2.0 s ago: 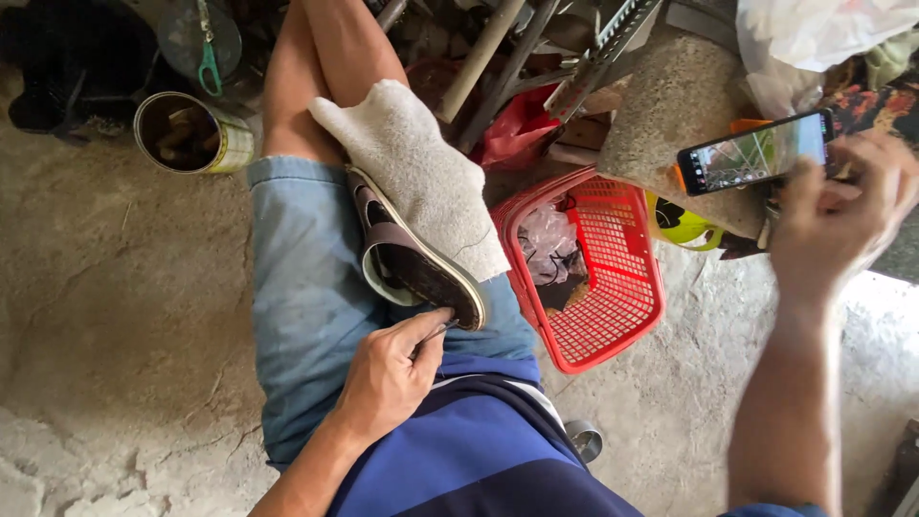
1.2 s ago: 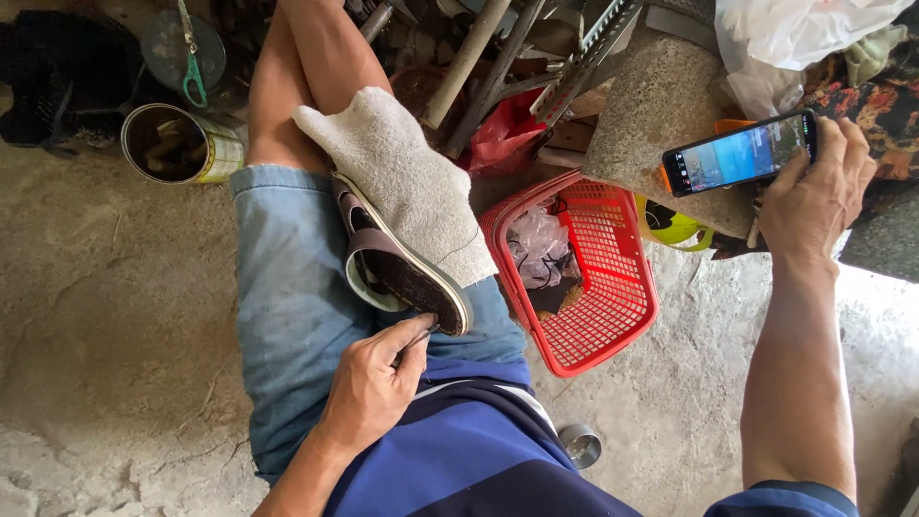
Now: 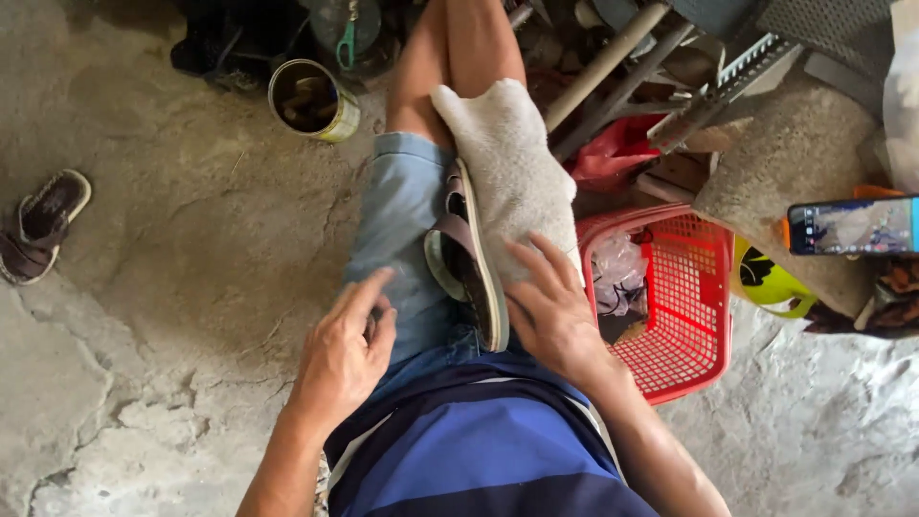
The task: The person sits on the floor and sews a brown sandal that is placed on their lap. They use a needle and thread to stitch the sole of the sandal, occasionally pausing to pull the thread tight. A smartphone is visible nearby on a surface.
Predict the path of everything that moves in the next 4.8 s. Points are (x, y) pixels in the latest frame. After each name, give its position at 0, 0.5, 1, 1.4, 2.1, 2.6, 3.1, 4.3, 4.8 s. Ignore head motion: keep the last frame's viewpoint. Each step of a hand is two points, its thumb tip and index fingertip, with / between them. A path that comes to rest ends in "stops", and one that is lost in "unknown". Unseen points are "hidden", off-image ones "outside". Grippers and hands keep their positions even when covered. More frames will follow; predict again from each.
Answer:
brown strapped sandal: (470, 256) (518, 240) (501, 236) (488, 241) (493, 232) (500, 241) (489, 260) (470, 243) (477, 246)
sewing awl needle: (373, 322) (453, 272) (528, 291) (550, 276) (530, 260) (511, 274) hidden hidden hidden
left hand: (392, 316)/(395, 283) (436, 316)/(447, 276) (505, 325)/(525, 290) (518, 317)/(546, 274) (507, 302)/(525, 260) (481, 310)/(509, 272) (467, 316)/(497, 282) (450, 302)/(449, 293) (458, 292)/(455, 295)
right hand: (509, 306)/(511, 300) (566, 311)/(556, 312) (604, 281)/(565, 278) (609, 282)/(573, 274) (595, 276)/(557, 274) (561, 307)/(550, 305) (520, 325)/(525, 305) (595, 257)/(611, 227) (556, 311)/(540, 307)

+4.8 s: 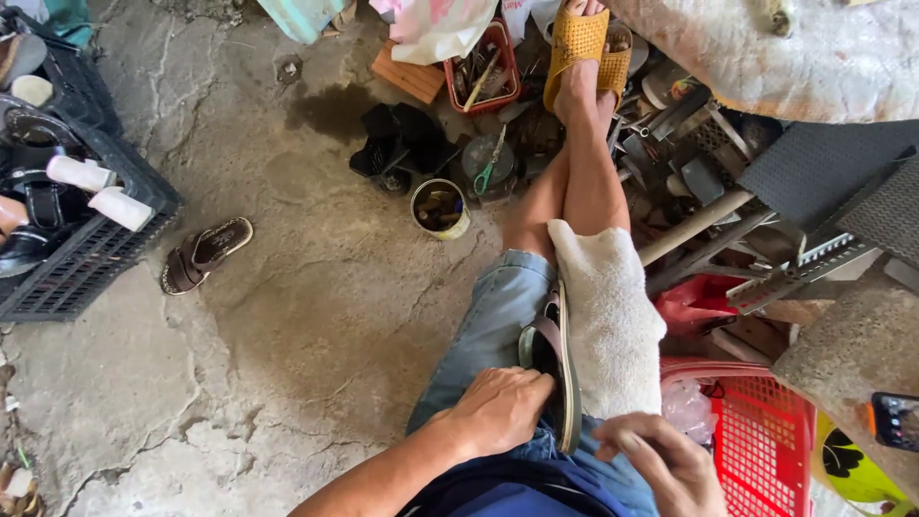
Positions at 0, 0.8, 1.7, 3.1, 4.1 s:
brown strapped sandal: (553, 362) (558, 367) (548, 359) (593, 342) (594, 349)
sewing awl needle: hidden hidden (431, 395) (590, 387) (575, 374)
left hand: (537, 400)/(533, 402) (541, 407)/(531, 409) (461, 417)/(410, 412) (578, 379)/(589, 379) (575, 377)/(555, 382)
right hand: (626, 443)/(611, 435) (589, 430)/(587, 398) (592, 424)/(585, 399) (637, 402)/(628, 420) (627, 403)/(619, 420)

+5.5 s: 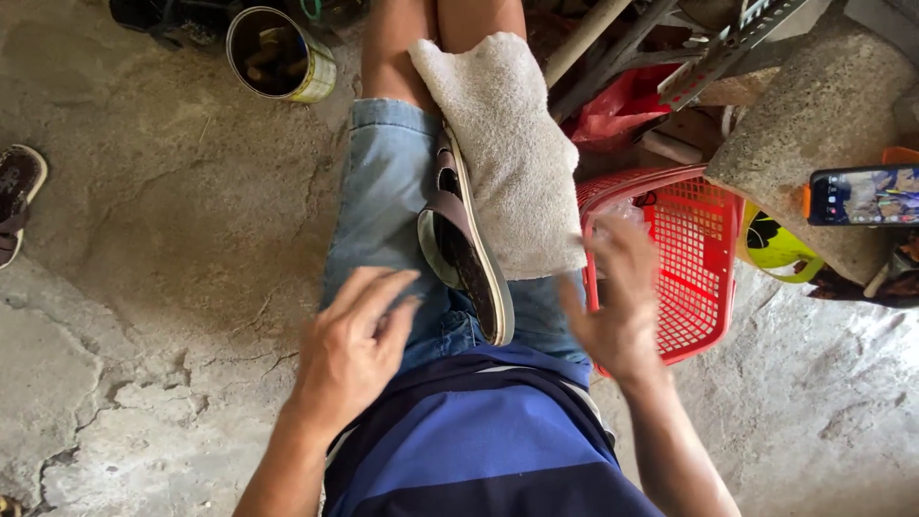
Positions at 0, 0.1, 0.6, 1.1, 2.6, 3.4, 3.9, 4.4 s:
brown strapped sandal: (467, 237) (467, 237) (481, 240) (489, 232) (463, 214) (462, 216) (477, 236) (469, 243)
sewing awl needle: hidden hidden (479, 299) (491, 294) (523, 276) (512, 267) (487, 283) hidden
left hand: (411, 300)/(411, 273) (445, 301)/(447, 269) (476, 299)/(489, 302) (488, 288)/(496, 292) (489, 321)/(514, 277) (481, 315)/(504, 268) (450, 321)/(486, 280) (448, 324)/(483, 288)
right hand: (558, 271)/(577, 235) (517, 282)/(525, 249) (513, 345)/(516, 258) (520, 329)/(533, 317) (558, 278)/(537, 284) (554, 281)/(531, 289) (517, 321)/(524, 310) (506, 323)/(512, 299)

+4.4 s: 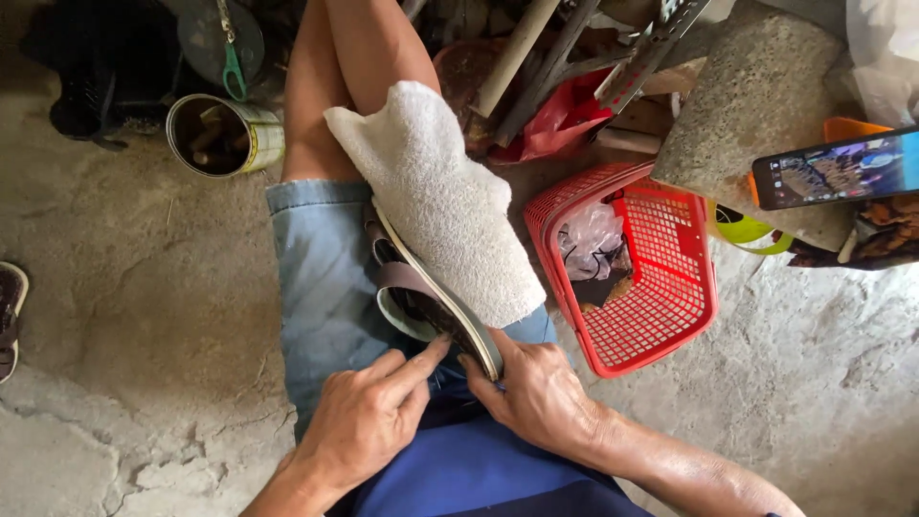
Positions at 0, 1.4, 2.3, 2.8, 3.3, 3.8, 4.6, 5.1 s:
brown strapped sandal: (428, 294) (410, 301) (401, 299) (397, 311) (402, 325) (407, 305) (446, 267) (445, 264)
sewing awl needle: hidden hidden hidden (432, 336) (344, 376) (347, 405) (431, 322) (412, 324)
left hand: (417, 381)/(445, 341) (394, 374)/(401, 349) (390, 366)/(404, 338) (403, 370)/(401, 363) (379, 381)/(336, 393) (395, 403)/(356, 410) (428, 336)/(429, 346) (435, 319)/(439, 310)
right hand: (475, 369)/(478, 343) (466, 351)/(464, 340) (475, 369)/(464, 350) (470, 370)/(452, 342) (465, 364)/(458, 342) (504, 421)/(480, 426) (509, 320)/(512, 320) (507, 318)/(511, 319)

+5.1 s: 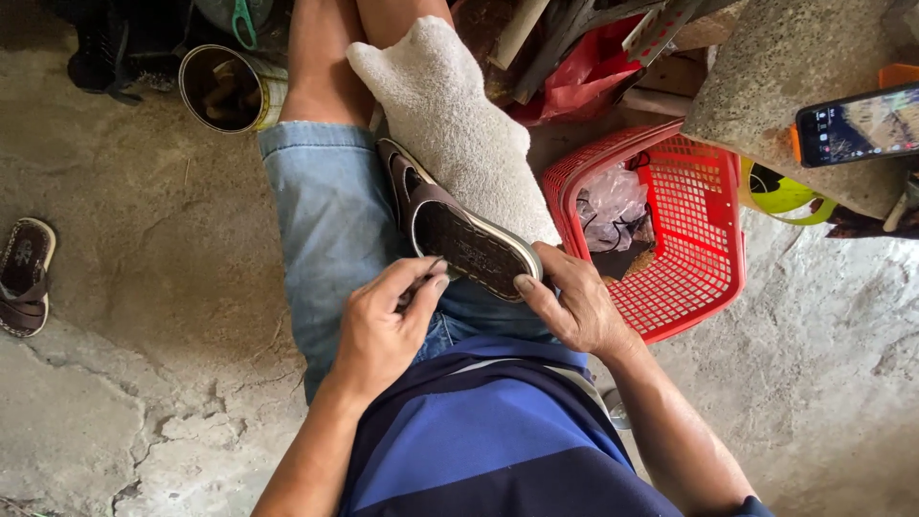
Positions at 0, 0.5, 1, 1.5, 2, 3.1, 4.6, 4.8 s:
brown strapped sandal: (455, 227) (450, 229) (451, 231) (448, 231) (441, 239) (412, 247) (460, 230) (451, 218)
sewing awl needle: (419, 283) (457, 282) (438, 290) (464, 269) (430, 293) hidden (463, 279) (449, 291)
left hand: (443, 279)/(448, 269) (465, 285)/(464, 285) (476, 291)/(475, 292) (462, 273)/(451, 268) (449, 308)/(448, 317) (409, 341)/(411, 349) (464, 313)/(467, 286) (441, 343)/(443, 289)
right hand: (518, 280)/(522, 284) (518, 283)/(524, 286) (521, 281)/(528, 286) (517, 284)/(523, 283) (496, 306)/(505, 282) (524, 268)/(536, 234) (525, 292)/(523, 293) (567, 263)/(544, 279)

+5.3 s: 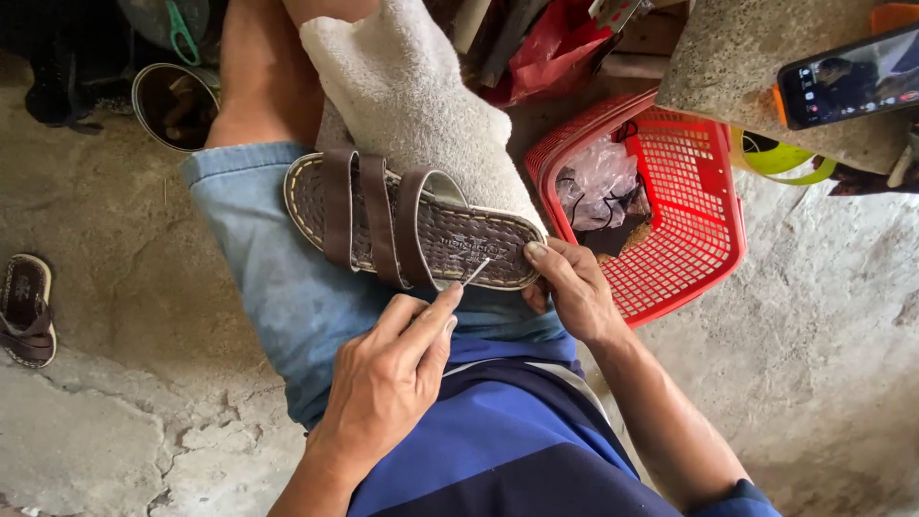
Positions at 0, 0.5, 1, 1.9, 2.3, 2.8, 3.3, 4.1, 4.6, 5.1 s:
brown strapped sandal: (414, 225) (409, 228) (407, 243) (398, 265) (399, 267) (383, 282) (373, 281) (386, 300) (382, 296) (404, 278)
sewing awl needle: (470, 277) (465, 271) (437, 291) hidden hidden hidden hidden (345, 337) (320, 365) (341, 358)
left hand: (443, 327)/(456, 285) (438, 318)/(455, 274) (405, 349)/(428, 297) (403, 353)/(427, 307) (419, 338)/(432, 303) (376, 349)/(380, 329) (373, 342)/(377, 328) (357, 336)/(338, 339) (370, 363)/(332, 365) (376, 350)/(378, 356)
right hand: (538, 249)/(525, 273) (531, 257)/(517, 275) (471, 307)/(496, 305) (450, 338)/(465, 321) (448, 335)/(466, 317) (545, 254)/(562, 250) (462, 366)/(451, 365) (437, 344)/(418, 304) (470, 397)/(451, 400) (438, 367)/(455, 267)

